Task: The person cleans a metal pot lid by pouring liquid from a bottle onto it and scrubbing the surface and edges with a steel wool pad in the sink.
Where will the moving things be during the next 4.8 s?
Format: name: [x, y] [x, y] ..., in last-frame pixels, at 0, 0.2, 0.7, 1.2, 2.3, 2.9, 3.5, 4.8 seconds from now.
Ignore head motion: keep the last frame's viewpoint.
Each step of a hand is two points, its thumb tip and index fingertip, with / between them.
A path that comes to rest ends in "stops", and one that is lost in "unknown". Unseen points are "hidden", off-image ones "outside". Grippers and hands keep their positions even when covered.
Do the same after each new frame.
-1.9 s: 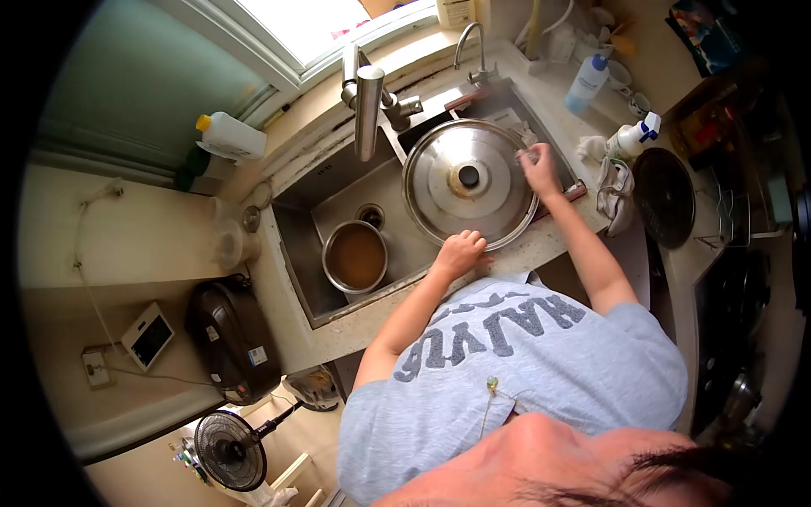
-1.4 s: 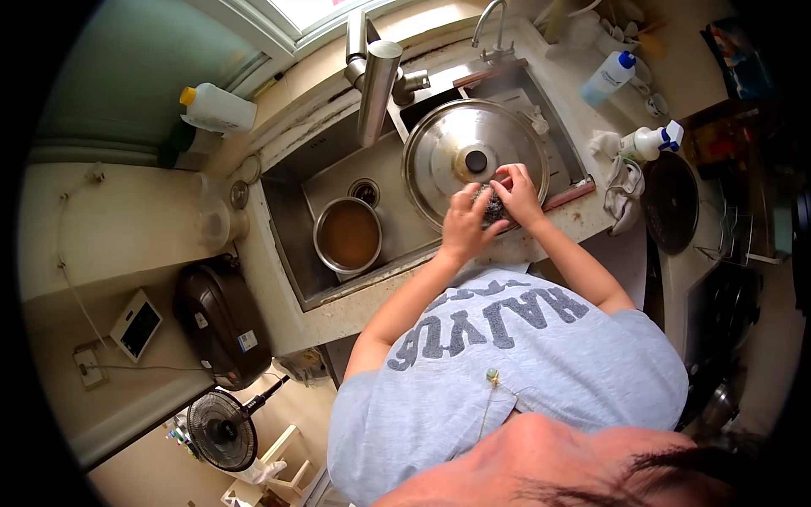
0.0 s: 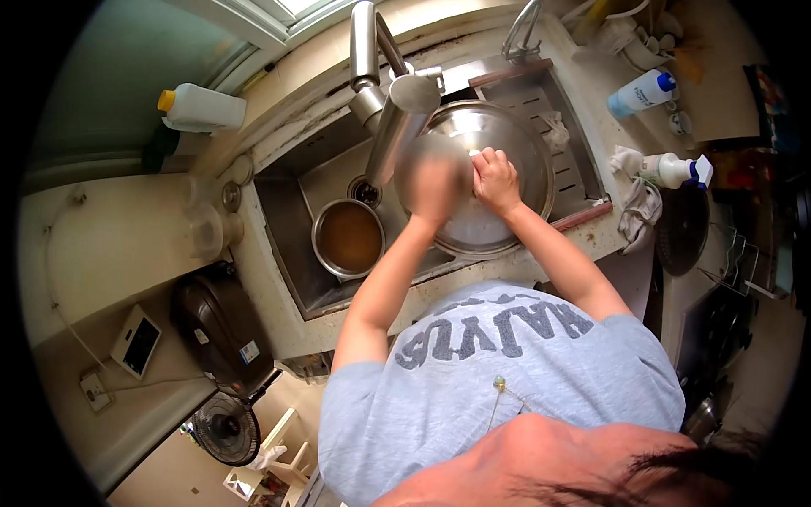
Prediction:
steel wool pad: hidden [445, 136] hidden hidden [468, 137] [459, 143] [420, 127] [405, 206]
left hand: [454, 173]/[458, 160] [447, 154]/[443, 147] [447, 161]/[444, 158] [435, 156]/[434, 152] [465, 143]/[467, 137] [447, 140]/[457, 135] [427, 135]/[433, 126] [408, 215]/[404, 210]

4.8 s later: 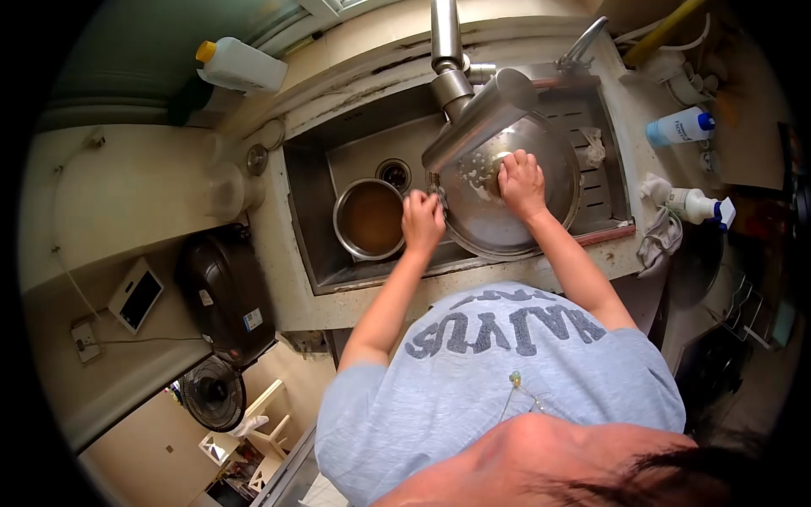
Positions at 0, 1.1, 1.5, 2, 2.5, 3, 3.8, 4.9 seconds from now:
steel wool pad: [438, 196] hidden hidden [495, 162] [489, 163] hidden hidden hidden
left hand: [440, 206]/[437, 200] [462, 141]/[458, 138] [451, 153]/[448, 149] [491, 173]/[488, 161] [492, 162]/[476, 147] [513, 182]/[479, 153] [513, 187]/[481, 157] [514, 185]/[473, 154]
right hand: [500, 167]/[505, 164] [501, 167]/[506, 165] [501, 169]/[506, 165] [503, 169]/[507, 164] [496, 137]/[503, 129] [508, 138]/[508, 129] [532, 137]/[529, 130] [529, 135]/[526, 131]

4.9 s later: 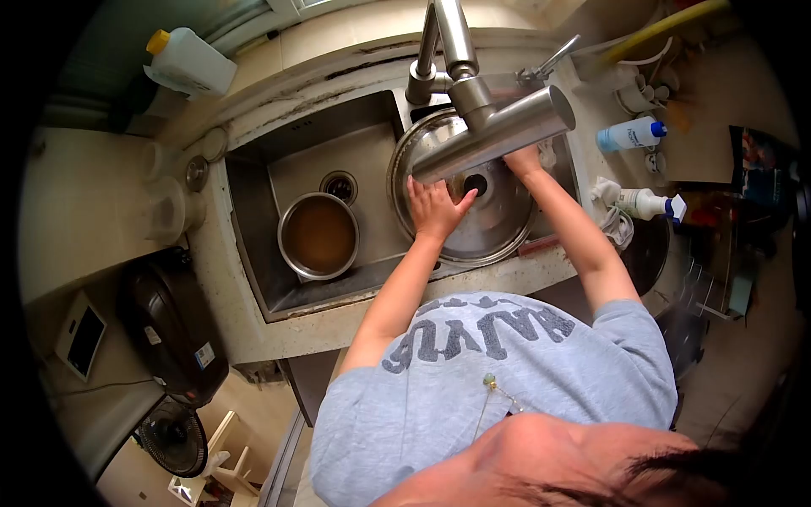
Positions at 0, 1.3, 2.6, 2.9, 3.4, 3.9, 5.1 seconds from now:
steel wool pad: hidden [508, 158] [522, 183] [527, 199] [517, 193] [505, 187] [418, 241]
clear dish soap bottle with blue cap: [630, 134] [630, 134] [630, 134] [630, 134] [630, 134] [630, 134] [581, 221]
left hand: [475, 194]/[433, 163] [475, 171]/[451, 148] [472, 169]/[449, 143] [471, 169]/[448, 143] [445, 178]/[434, 153] [505, 203]/[507, 166] [426, 249]/[405, 227]
right hand: [488, 144]/[485, 140] [499, 171]/[494, 158] [514, 192]/[511, 176] [519, 206]/[518, 189] [527, 187]/[529, 172] [516, 197]/[513, 185] [580, 229]/[567, 205]

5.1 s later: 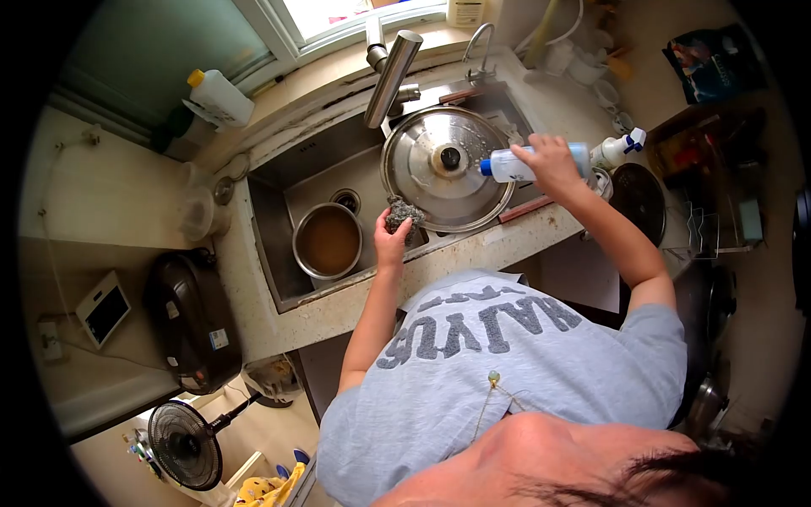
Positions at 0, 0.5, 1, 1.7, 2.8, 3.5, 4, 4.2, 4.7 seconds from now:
steel wool pad: [403, 215] [395, 215] [440, 207] [457, 202] [500, 157] [498, 141] [498, 174] [501, 152] [479, 118]
clear dish soap bottle with blue cap: [536, 164] [555, 153] [544, 143] [581, 106] stops
left hand: [409, 219]/[392, 207] [399, 218]/[383, 207] [448, 216]/[435, 195] [465, 210]/[452, 190] [455, 148]/[454, 138] [465, 163]/[444, 142] [459, 172]/[454, 145] [456, 171]/[454, 145] [434, 149]/[428, 128]
right hand: [536, 170]/[514, 148] [559, 156]/[537, 134] [554, 159]/[549, 130] [567, 111]/[594, 111] [494, 167]/[501, 154] [497, 144]/[502, 134] [492, 177]/[502, 166] [495, 158]/[504, 150] [479, 124]/[482, 125]

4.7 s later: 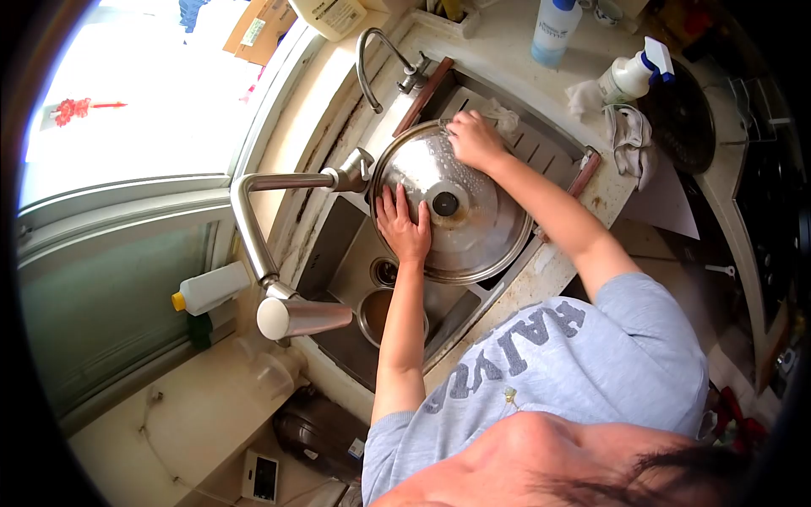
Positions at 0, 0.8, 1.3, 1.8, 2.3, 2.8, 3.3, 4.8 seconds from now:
round metal pot lid with black knob: [450, 202] [456, 215] [526, 236] [525, 243] [527, 242] [531, 245] stops
steel wool pad: [449, 129] [519, 165] [540, 148] [498, 191] [457, 233] [472, 210] [487, 187] [471, 192]
left hand: [426, 206]/[403, 187] [383, 241]/[382, 242] [489, 306]/[476, 321] [498, 274]/[476, 252] [500, 273]/[480, 250] [502, 273]/[482, 250] [498, 273]/[486, 253] [493, 272]/[484, 253]
right hand: [453, 137]/[457, 133] [508, 160]/[511, 149] [532, 163]/[530, 141] [488, 181]/[487, 173] [464, 233]/[462, 234] [472, 223]/[471, 220] [485, 187]/[486, 188] [475, 189]/[478, 191]

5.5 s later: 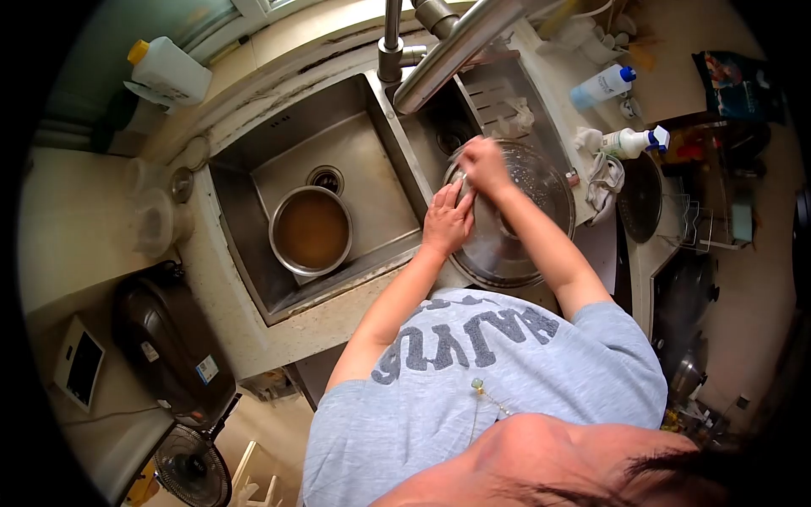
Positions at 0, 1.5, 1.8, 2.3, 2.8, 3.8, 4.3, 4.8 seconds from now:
round metal pot lid with black knob: [509, 213] [511, 213] [510, 215] [484, 171] stops
steel wool pad: hidden [460, 179] [528, 153] [477, 163] hidden hidden hidden [421, 173]
left hand: [466, 211]/[471, 190] [468, 209]/[471, 185] [472, 182]/[467, 157] [419, 192]/[410, 192] [422, 186]/[409, 180] stops
right hand: [462, 158]/[467, 160] [462, 165]/[465, 163] [521, 150]/[524, 149] [472, 155]/[474, 150] [439, 118]/[439, 118] [434, 144]/[433, 146] [439, 128]/[442, 131] [423, 164]/[427, 167]

